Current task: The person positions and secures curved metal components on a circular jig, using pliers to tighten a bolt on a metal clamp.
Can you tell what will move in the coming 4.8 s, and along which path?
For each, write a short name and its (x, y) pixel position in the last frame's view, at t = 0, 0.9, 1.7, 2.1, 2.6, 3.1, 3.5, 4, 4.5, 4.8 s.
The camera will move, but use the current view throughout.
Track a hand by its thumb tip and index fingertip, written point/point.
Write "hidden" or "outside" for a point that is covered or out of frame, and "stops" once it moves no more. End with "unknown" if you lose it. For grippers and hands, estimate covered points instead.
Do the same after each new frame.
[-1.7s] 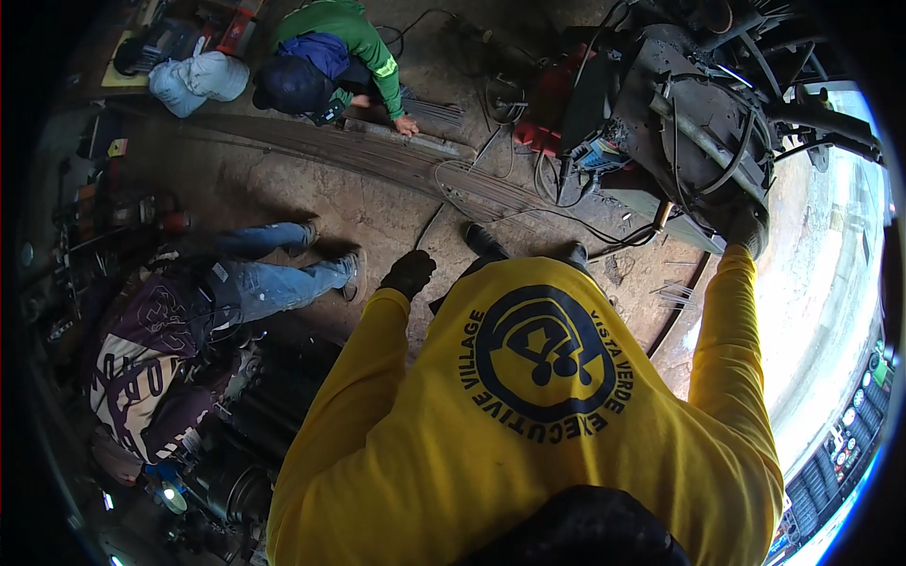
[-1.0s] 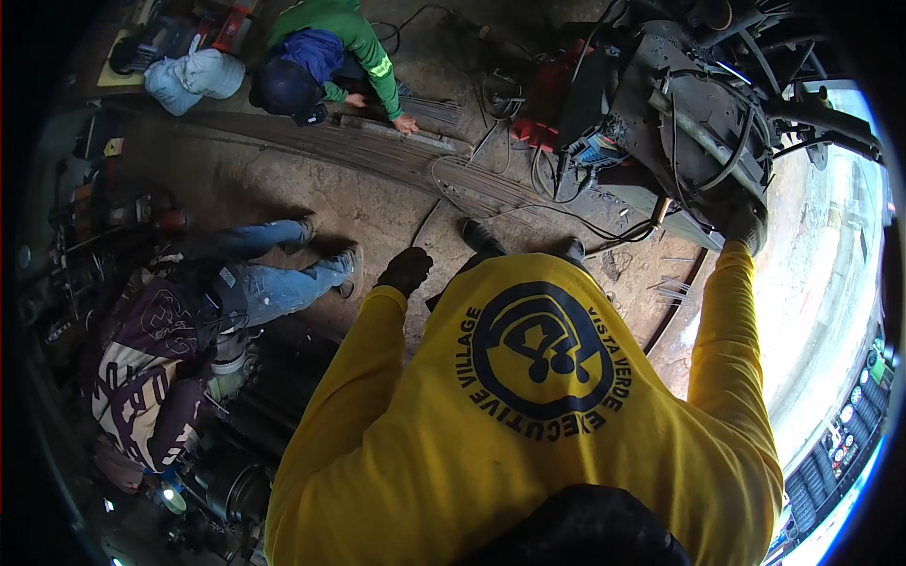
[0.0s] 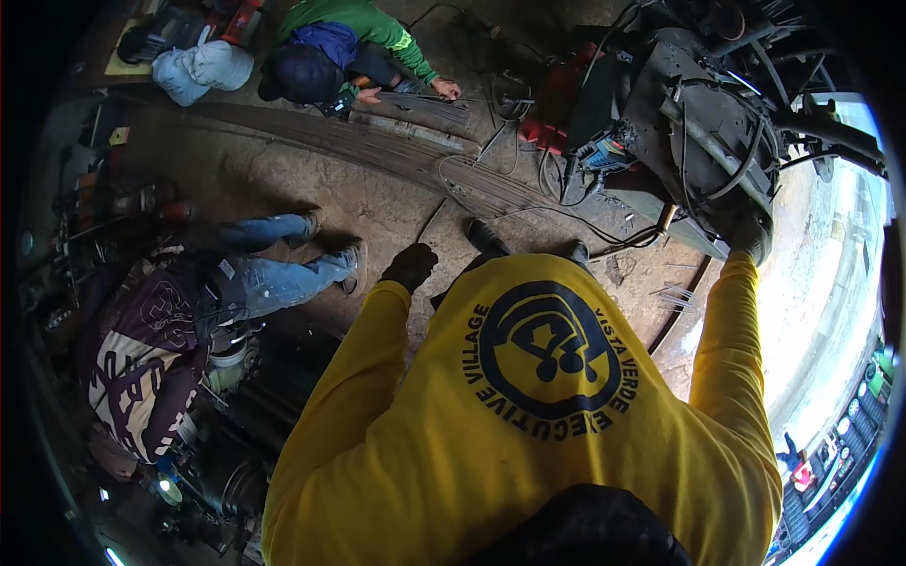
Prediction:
thin curved metal rod: (685, 181) (685, 181) (685, 181) (685, 181) (685, 181) (679, 209) (675, 204) (658, 202) stops
left hand: (425, 270)/(429, 266) (423, 270)/(422, 268) (438, 254)/(433, 258) (474, 273)/(471, 275) (540, 248)/(535, 237) (647, 129)/(635, 110) (649, 115)/(632, 73) (620, 101)/(641, 87) (633, 109)/(642, 89) (628, 104)/(642, 85)
right hand: (756, 205)/(755, 210) (752, 202)/(753, 208) (745, 196)/(752, 201) (739, 192)/(740, 192) (741, 192)/(731, 186) (738, 201)/(735, 196) (742, 207)/(746, 201) (735, 210)/(736, 200) (753, 216)/(747, 196) (754, 212)/(747, 197)

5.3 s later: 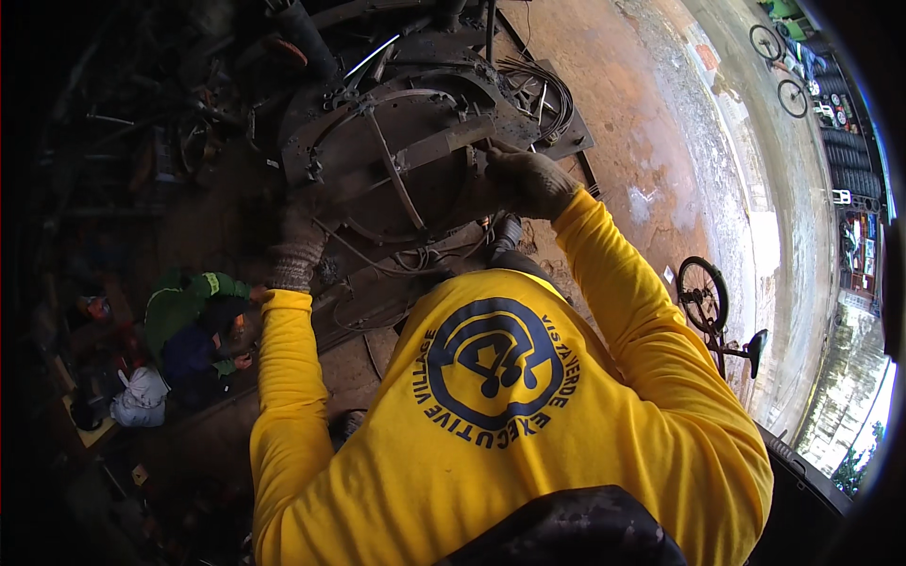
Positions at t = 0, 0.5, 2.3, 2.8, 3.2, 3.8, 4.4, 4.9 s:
thin curved metal rod: (409, 272) (400, 260) (425, 236) (416, 237) (417, 238) (417, 235) (419, 237) (424, 238)
left hand: (326, 212)/(323, 189) (329, 213)/(315, 176) (321, 197)/(318, 191) (318, 197)/(318, 186) (318, 200)/(311, 188) (311, 188)/(304, 177) (308, 183)/(305, 173) (308, 172)/(305, 166)
right hand: (495, 150)/(476, 140) (474, 145)/(465, 144) (473, 138)/(466, 137) (464, 141)/(470, 134) (476, 141)/(472, 132) (494, 87)/(485, 95) (467, 90)/(472, 101) (471, 92)/(470, 96)

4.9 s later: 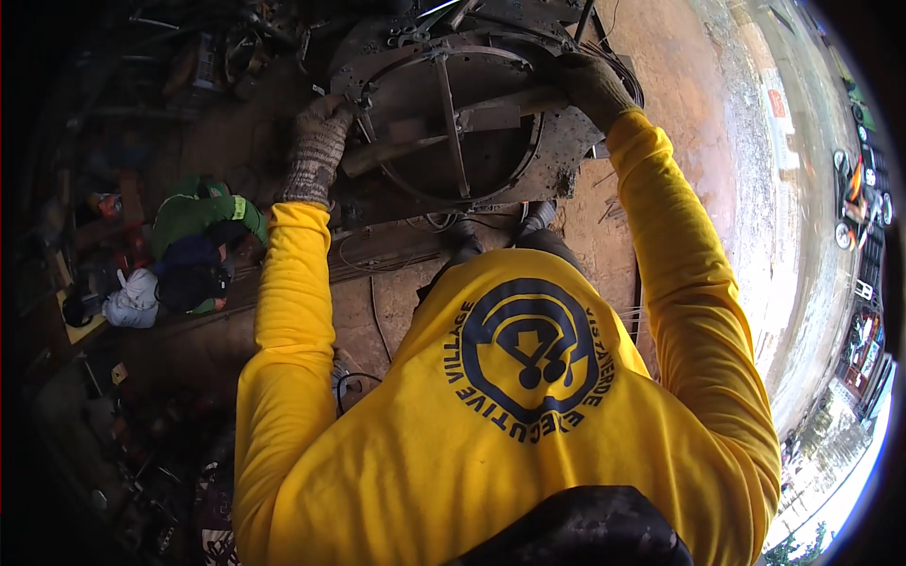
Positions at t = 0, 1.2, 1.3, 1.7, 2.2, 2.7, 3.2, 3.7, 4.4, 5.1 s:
left hand: (352, 108)/(350, 100) (351, 109)/(347, 99) (351, 112)/(344, 101) (355, 111)/(354, 97) (349, 101)/(351, 95) (354, 88)/(352, 93) (322, 107)/(318, 100) (371, 162)/(364, 148) (384, 166)/(377, 144) (390, 164)/(379, 146)
right hand: (548, 67)/(546, 70) (555, 78)/(543, 76) (554, 76)/(541, 76) (561, 72)/(547, 73) (543, 72)/(537, 71) (543, 71)/(550, 67) (578, 55)/(566, 59) (542, 129)/(547, 121) (538, 137)/(544, 130) (535, 137)/(540, 129)

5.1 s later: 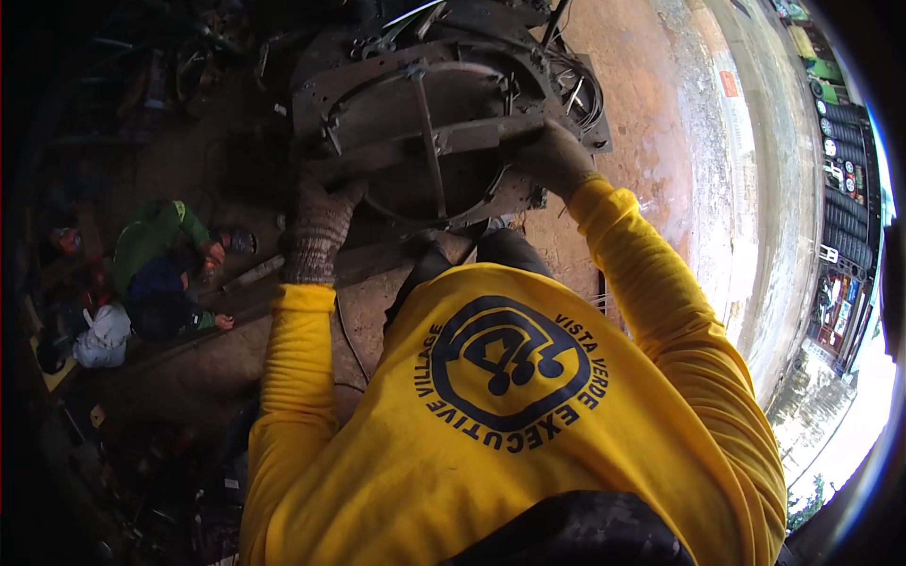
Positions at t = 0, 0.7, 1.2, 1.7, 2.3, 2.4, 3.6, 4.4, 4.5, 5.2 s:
short steel pipe: (428, 146) (433, 137) (431, 136) (425, 141) (429, 137) (409, 140) (419, 163) (435, 136) stops
locking pliers: hidden hidden hidden hidden (596, 102) (596, 102) (541, 82) (658, 158) (660, 192) (594, 267)
left hand: (358, 182)/(345, 163) (333, 170)/(322, 149) (326, 167)/(318, 151) (323, 208)/(293, 185) (521, 184)/(508, 154) (500, 173)/(475, 149) (509, 172)/(489, 152) (530, 176)/(517, 153) (587, 221)/(565, 186) (553, 212)/(557, 224)
right hand: (505, 147)/(509, 138) (537, 122)/(533, 113) (538, 131)/(534, 119) (574, 229)/(565, 226) (583, 233)/(578, 238) (581, 248)/(578, 254) (535, 103)/(534, 101) (645, 199)/(622, 195) (647, 234)/(620, 223) (595, 254)/(548, 218)

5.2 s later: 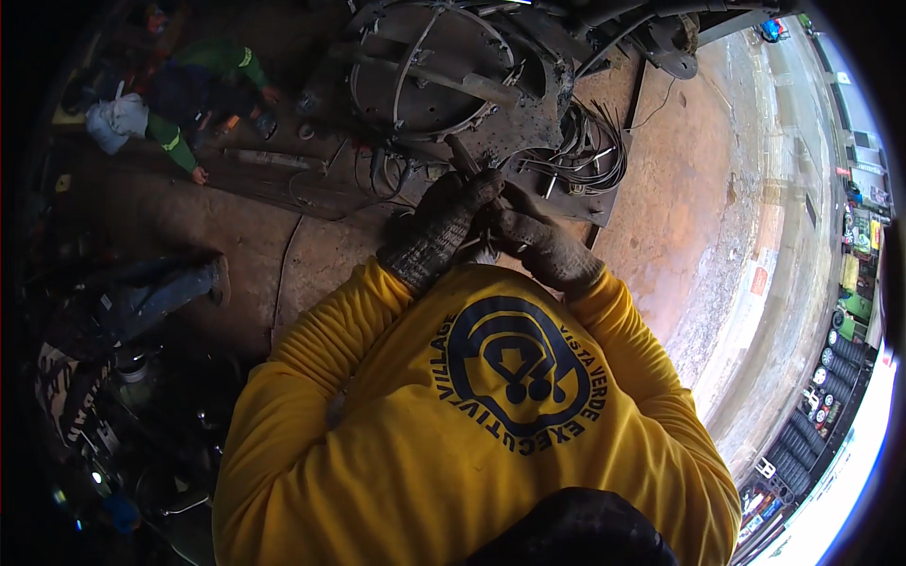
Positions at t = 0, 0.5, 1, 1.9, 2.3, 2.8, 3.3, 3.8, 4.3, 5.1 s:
locking pliers: (474, 181) (445, 156) (423, 121) (431, 124) (440, 119) (440, 121) (427, 110) (435, 112) (458, 128) (460, 120)
left hand: (490, 176)/(491, 200) (479, 153)/(494, 175) (470, 136)/(485, 159) (461, 163)/(495, 161) (463, 162)/(495, 161) (467, 132)/(492, 150) (420, 109)/(489, 148) (454, 119)/(480, 136) (482, 135)/(492, 146) (465, 178)/(495, 136)
right hand: (502, 217)/(484, 185) (492, 221)/(483, 181) (468, 194)/(458, 173) (455, 181)/(447, 192) (467, 164)/(460, 190) (470, 181)/(460, 199) (455, 181)/(465, 190) (486, 180)/(488, 165) (519, 229)/(536, 191) (517, 220)/(531, 219)

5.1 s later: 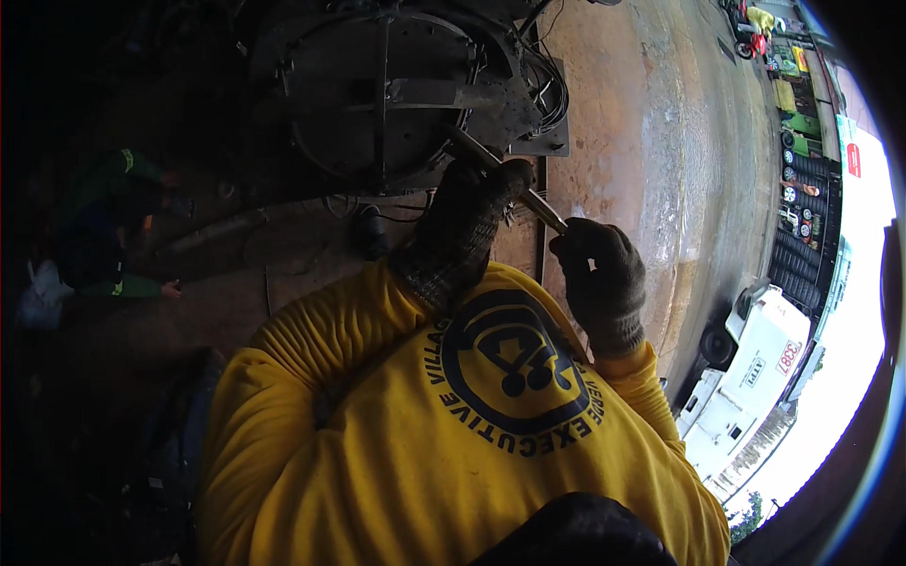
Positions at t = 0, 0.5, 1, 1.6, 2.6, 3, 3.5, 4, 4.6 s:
locking pliers: (510, 183) (515, 184) (514, 183) (519, 188) (488, 204) (481, 198) (477, 179) (489, 181) (494, 183)
left hand: (502, 217)/(519, 166) (531, 174)/(528, 172) (530, 182)/(524, 172) (525, 192)/(531, 170) (488, 167)/(512, 183) (482, 158)/(507, 170) (476, 163)/(504, 167) (474, 160)/(509, 160) (491, 163)/(519, 163)
right hand: (565, 241)/(570, 230) (558, 252)/(564, 242) (568, 238)/(562, 240) (599, 222)/(567, 175) (522, 247)/(480, 211) (511, 221)/(477, 197) (508, 230)/(480, 225) (531, 191)/(520, 200) (545, 216)/(532, 212)

